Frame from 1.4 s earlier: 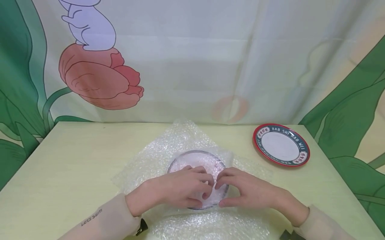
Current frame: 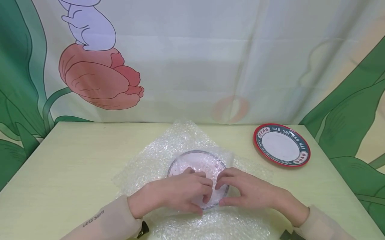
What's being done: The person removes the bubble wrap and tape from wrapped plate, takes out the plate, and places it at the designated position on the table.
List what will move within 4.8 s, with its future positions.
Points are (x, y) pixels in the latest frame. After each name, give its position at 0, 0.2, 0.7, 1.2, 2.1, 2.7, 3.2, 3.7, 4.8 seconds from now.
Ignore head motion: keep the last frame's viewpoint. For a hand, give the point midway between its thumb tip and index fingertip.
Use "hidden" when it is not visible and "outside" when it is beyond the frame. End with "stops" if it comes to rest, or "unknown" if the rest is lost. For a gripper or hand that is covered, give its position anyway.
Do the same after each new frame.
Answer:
left hand: (198, 200) (197, 200) (195, 201) (198, 188) (201, 170) (200, 160) (188, 159) (187, 156) (186, 147)

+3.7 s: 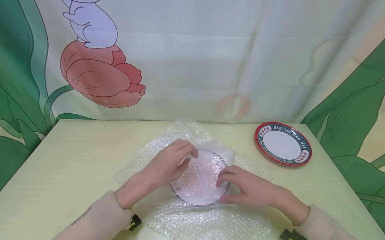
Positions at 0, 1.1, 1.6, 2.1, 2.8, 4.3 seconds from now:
left hand: (188, 154) (187, 145) (186, 140) (187, 143) (186, 147) (194, 171)

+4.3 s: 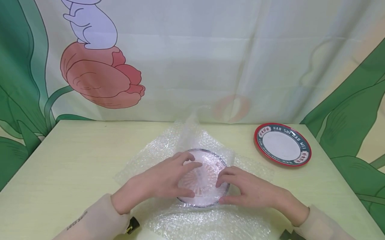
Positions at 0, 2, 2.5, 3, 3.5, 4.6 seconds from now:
left hand: (193, 172) (181, 159) (172, 155) (164, 152) (156, 152) (140, 153)

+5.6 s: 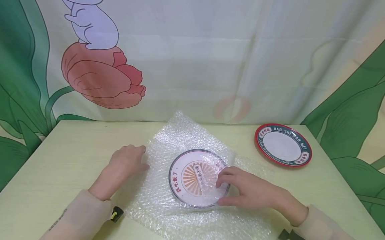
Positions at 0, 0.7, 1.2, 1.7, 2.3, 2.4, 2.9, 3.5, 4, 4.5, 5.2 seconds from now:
right hand: (211, 187) (211, 187) (210, 187) (210, 185) (210, 184) (210, 182) (211, 174) (216, 170) (219, 171) (221, 178) (223, 178)

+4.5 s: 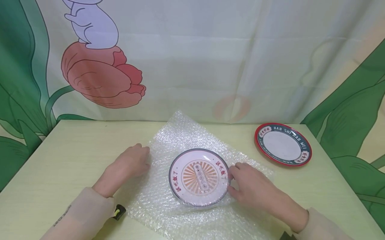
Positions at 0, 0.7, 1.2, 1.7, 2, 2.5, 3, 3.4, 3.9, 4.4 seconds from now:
right hand: (221, 178) (223, 177) (224, 177) (226, 181) (224, 184) (220, 190) (220, 197) (221, 202) (223, 205) (223, 207)

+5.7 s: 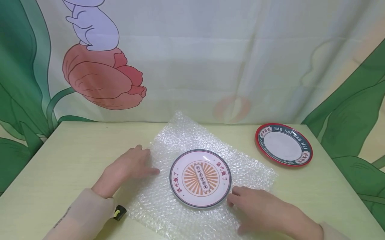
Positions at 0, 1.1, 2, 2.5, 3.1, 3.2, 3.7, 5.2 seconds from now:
white plate with orange sunburst pattern: (200, 179) (200, 179) (201, 178) (201, 179) (203, 178) (204, 178) (212, 176) (245, 154)
right hand: (225, 209) (220, 176) (216, 161) (217, 161) (219, 159) (221, 159) (227, 158) (258, 147)

